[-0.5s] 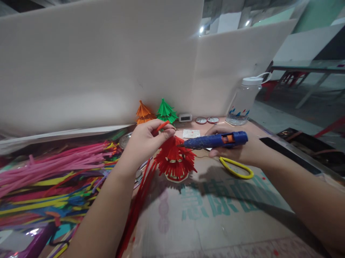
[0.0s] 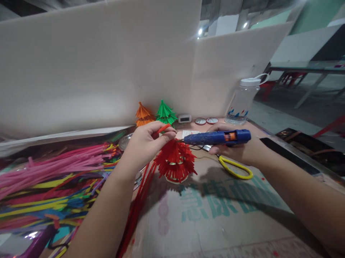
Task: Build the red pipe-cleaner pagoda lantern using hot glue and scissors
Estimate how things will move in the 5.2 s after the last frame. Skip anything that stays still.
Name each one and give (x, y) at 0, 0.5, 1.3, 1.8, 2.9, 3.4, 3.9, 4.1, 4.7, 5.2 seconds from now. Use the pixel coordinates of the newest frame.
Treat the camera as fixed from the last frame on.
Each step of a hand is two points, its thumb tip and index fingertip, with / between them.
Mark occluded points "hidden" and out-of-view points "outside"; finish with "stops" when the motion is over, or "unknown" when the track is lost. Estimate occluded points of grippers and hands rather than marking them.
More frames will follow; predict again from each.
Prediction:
blue hot glue gun: (222, 138) (222, 137) (222, 136) (222, 135) (224, 120) (202, 121) (202, 126) (202, 129) stops
single red pipe cleaner: (163, 129) (164, 128) (164, 129) (164, 129) (163, 128) (145, 125) (150, 143) (160, 146) (183, 159) (185, 148)
left hand: (175, 132)/(173, 136) (175, 133)/(174, 136) (175, 133)/(175, 137) (175, 133)/(175, 137) (174, 133)/(173, 132) (146, 122)/(148, 123) (153, 132)/(150, 133) (161, 134)/(159, 135) (184, 152)/(180, 150) (183, 150)/(180, 153)
right hand: (203, 153)/(208, 142) (206, 151)/(205, 139) (205, 148)/(204, 135) (205, 148)/(205, 136) (209, 129)/(213, 124) (200, 124)/(201, 123) unknown

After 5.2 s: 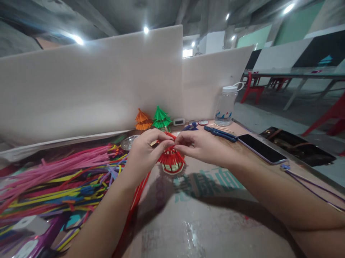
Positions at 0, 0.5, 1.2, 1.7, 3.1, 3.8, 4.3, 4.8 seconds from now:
single red pipe cleaner: (172, 138) (195, 153) (200, 162) (202, 165) (189, 175) (187, 171) stops
left hand: (170, 138)/(169, 142) (169, 128)/(168, 130) (171, 133)/(172, 136) (174, 135)/(174, 137) (172, 136)/(174, 141) (166, 135)/(161, 138) (172, 133)/(168, 131) (177, 139)/(174, 140)
right hand: (175, 146)/(178, 149) (180, 138)/(182, 144) (181, 144)/(185, 151) (180, 146)/(184, 153) (179, 167)/(187, 164) (178, 162)/(186, 162) stops

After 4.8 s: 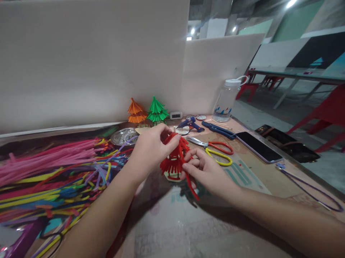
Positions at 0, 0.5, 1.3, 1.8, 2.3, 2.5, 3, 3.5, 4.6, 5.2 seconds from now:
red pipe-cleaner pagoda lantern: (175, 158) (176, 158) (183, 161) (183, 159) (184, 152) (183, 152) (183, 152) (183, 153) (182, 156) (182, 157)
single red pipe cleaner: (187, 173) (186, 169) (181, 172) (181, 169) (176, 159) (175, 158) (168, 156) (167, 154) (174, 168) (174, 169)
left hand: (177, 136)/(173, 137) (179, 138)/(174, 140) (183, 142)/(181, 144) (179, 137)/(180, 138) (177, 159)/(176, 161) (172, 154)/(174, 158) (174, 153)/(176, 156) (173, 155)/(175, 155) (157, 141)/(162, 140) (156, 135)/(161, 132)
right hand: (179, 165)/(186, 161) (189, 156)/(191, 162) (183, 140)/(182, 139) (184, 138)/(182, 136) (187, 130)/(181, 128) (186, 130)/(181, 129) (186, 130)/(181, 129) (185, 131)/(180, 130) (186, 132)/(180, 129) (186, 129)/(180, 130)

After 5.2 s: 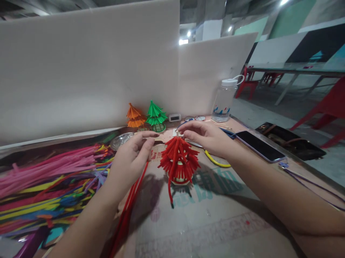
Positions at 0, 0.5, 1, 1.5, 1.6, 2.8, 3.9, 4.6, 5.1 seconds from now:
red pipe-cleaner pagoda lantern: (179, 161) (179, 161) (173, 159) (162, 155) (162, 155) (159, 162) (160, 163) (160, 163) (160, 166)
red and yellow handled scissors: (213, 157) (213, 157) (213, 157) (210, 152) (210, 152) hidden (204, 162) (201, 161) (203, 163)
left hand: (153, 140)/(157, 137) (162, 135)/(165, 128) (170, 132)/(168, 136) (160, 127)/(159, 132) (159, 127)/(158, 131) (161, 129)/(160, 135) (163, 130)/(161, 136) (163, 131)/(161, 137) (164, 145)/(161, 143)
right hand: (182, 133)/(177, 133) (191, 130)/(190, 132) (191, 140)/(193, 142) (206, 152)/(197, 142) (206, 151)/(198, 143) unknown

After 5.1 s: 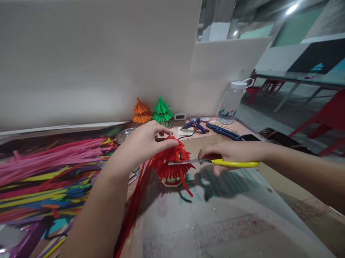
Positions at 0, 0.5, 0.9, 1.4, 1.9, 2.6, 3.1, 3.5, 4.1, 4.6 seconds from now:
red pipe-cleaner pagoda lantern: (171, 162) (172, 163) (172, 161) (173, 162) (173, 162) (171, 158) (173, 157) (173, 154) (178, 151) (179, 151)
red and yellow handled scissors: (216, 162) (216, 163) (216, 161) (216, 162) (215, 163) (224, 157) (221, 155) (219, 153) stops
left hand: (179, 141)/(173, 140) (178, 139)/(173, 147) (180, 138)/(175, 144) (180, 138)/(176, 143) (180, 138)/(176, 144) (178, 138)/(175, 140) (175, 136)/(172, 133) (176, 136)/(176, 134) (178, 132)/(176, 131) (178, 131)/(176, 133)
right hand: (209, 178)/(201, 166) (209, 179)/(203, 166) (210, 176)/(202, 164) (208, 179)/(204, 166) (210, 172)/(206, 168) (213, 167)/(205, 156) unknown

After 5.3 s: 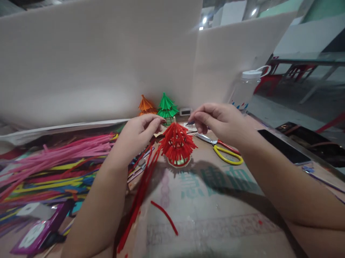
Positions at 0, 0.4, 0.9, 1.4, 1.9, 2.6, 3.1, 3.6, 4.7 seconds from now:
single red pipe cleaner: (167, 215) (167, 215) (161, 185) (185, 150) (164, 146) (184, 151) (185, 150) (194, 136) (191, 143)
left hand: (162, 120)/(165, 126) (159, 136)/(160, 139) (161, 139)/(162, 142) (179, 143)/(178, 146) (163, 132)/(158, 134) (180, 144)/(175, 147) (175, 142)/(174, 148) (178, 121)/(180, 121) (175, 123)/(174, 126)
right hand: (191, 118)/(191, 127) (170, 201)/(169, 205) (164, 188)/(166, 189) (187, 147)/(186, 149) (206, 133)/(201, 135) (182, 157)/(184, 161) (186, 155)/(189, 158) (195, 137)/(202, 146) (208, 130)/(209, 125)

